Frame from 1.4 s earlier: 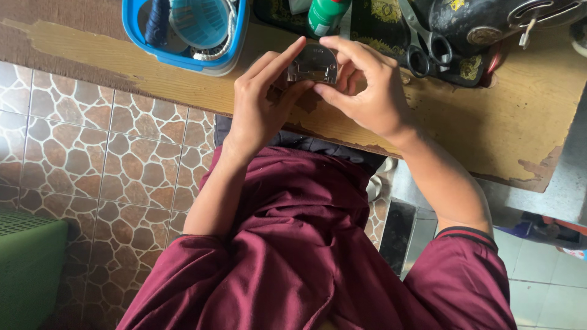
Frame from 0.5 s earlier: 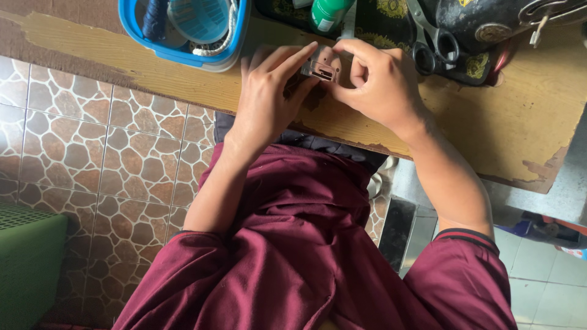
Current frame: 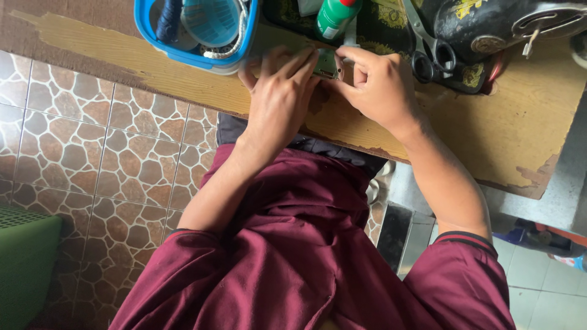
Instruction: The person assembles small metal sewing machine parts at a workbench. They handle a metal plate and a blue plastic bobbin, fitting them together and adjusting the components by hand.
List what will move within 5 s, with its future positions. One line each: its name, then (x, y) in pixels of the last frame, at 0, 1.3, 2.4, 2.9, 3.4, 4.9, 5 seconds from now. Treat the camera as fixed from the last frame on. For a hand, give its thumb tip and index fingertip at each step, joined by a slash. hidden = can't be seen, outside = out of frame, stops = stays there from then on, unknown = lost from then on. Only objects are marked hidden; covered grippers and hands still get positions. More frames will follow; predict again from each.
shiny metal needle plate: (326, 63) hidden hidden hidden hidden (270, 69) (270, 69)
round blue plastic needle case: (212, 18) (207, 8) outside (209, 38) (211, 81) (277, 96) (280, 94)
dark blue thread spool: (170, 19) (148, 7) (149, 15) (122, 39) (82, 76) stops
left hand: (315, 80)/(313, 52) (183, 49)/(169, 33) (203, 57)/(160, 20) (197, 89)/(159, 62) (198, 107)/(163, 78) (256, 113)/(228, 76) (258, 110)/(245, 80)
right hand: (328, 83)/(337, 56) (221, 52)/(217, 19) (197, 23)/outside (208, 83)/outside (218, 120)/(162, 53) (294, 111)/(281, 94) (297, 107)/(287, 94)

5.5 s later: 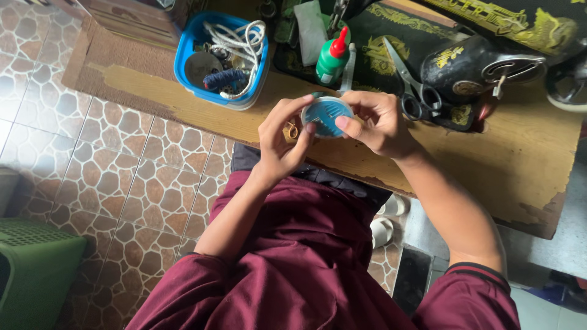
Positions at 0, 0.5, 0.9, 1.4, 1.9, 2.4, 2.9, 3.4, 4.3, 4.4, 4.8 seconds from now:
round blue plastic needle case: (327, 117) (332, 119) (333, 117) (328, 116) (329, 124) (335, 125) (330, 134) (328, 136) (329, 113) (329, 112) (320, 120)
left hand: (311, 122)/(309, 96) (311, 120)/(310, 102) (311, 118)/(310, 102) (340, 139)/(309, 91) (339, 152)/(312, 99) (340, 153)/(321, 97) (318, 127)/(312, 104) (317, 125)/(311, 113) (346, 164)/(330, 97) (345, 157)/(331, 96) (339, 159)/(323, 107)
right hand: (340, 122)/(333, 113) (342, 119)/(336, 113) (340, 118)/(334, 110) (339, 116)/(334, 112) (357, 121)/(321, 106) (359, 131)/(322, 105) (350, 145)/(316, 110) (337, 149)/(313, 112) (330, 135)/(343, 92) (331, 136)/(350, 89) (317, 150)/(337, 104)

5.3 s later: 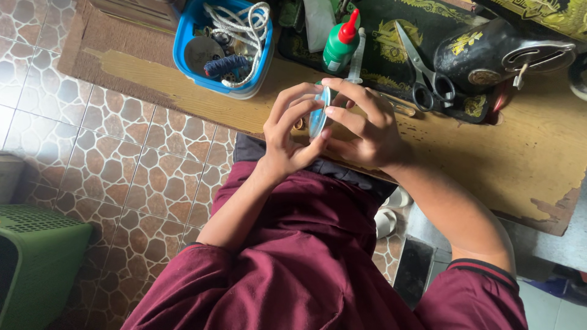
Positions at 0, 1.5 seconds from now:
left hand: (329, 128)/(319, 99) (316, 122)/(323, 104)
right hand: (314, 137)/(330, 109) (332, 112)/(338, 106)

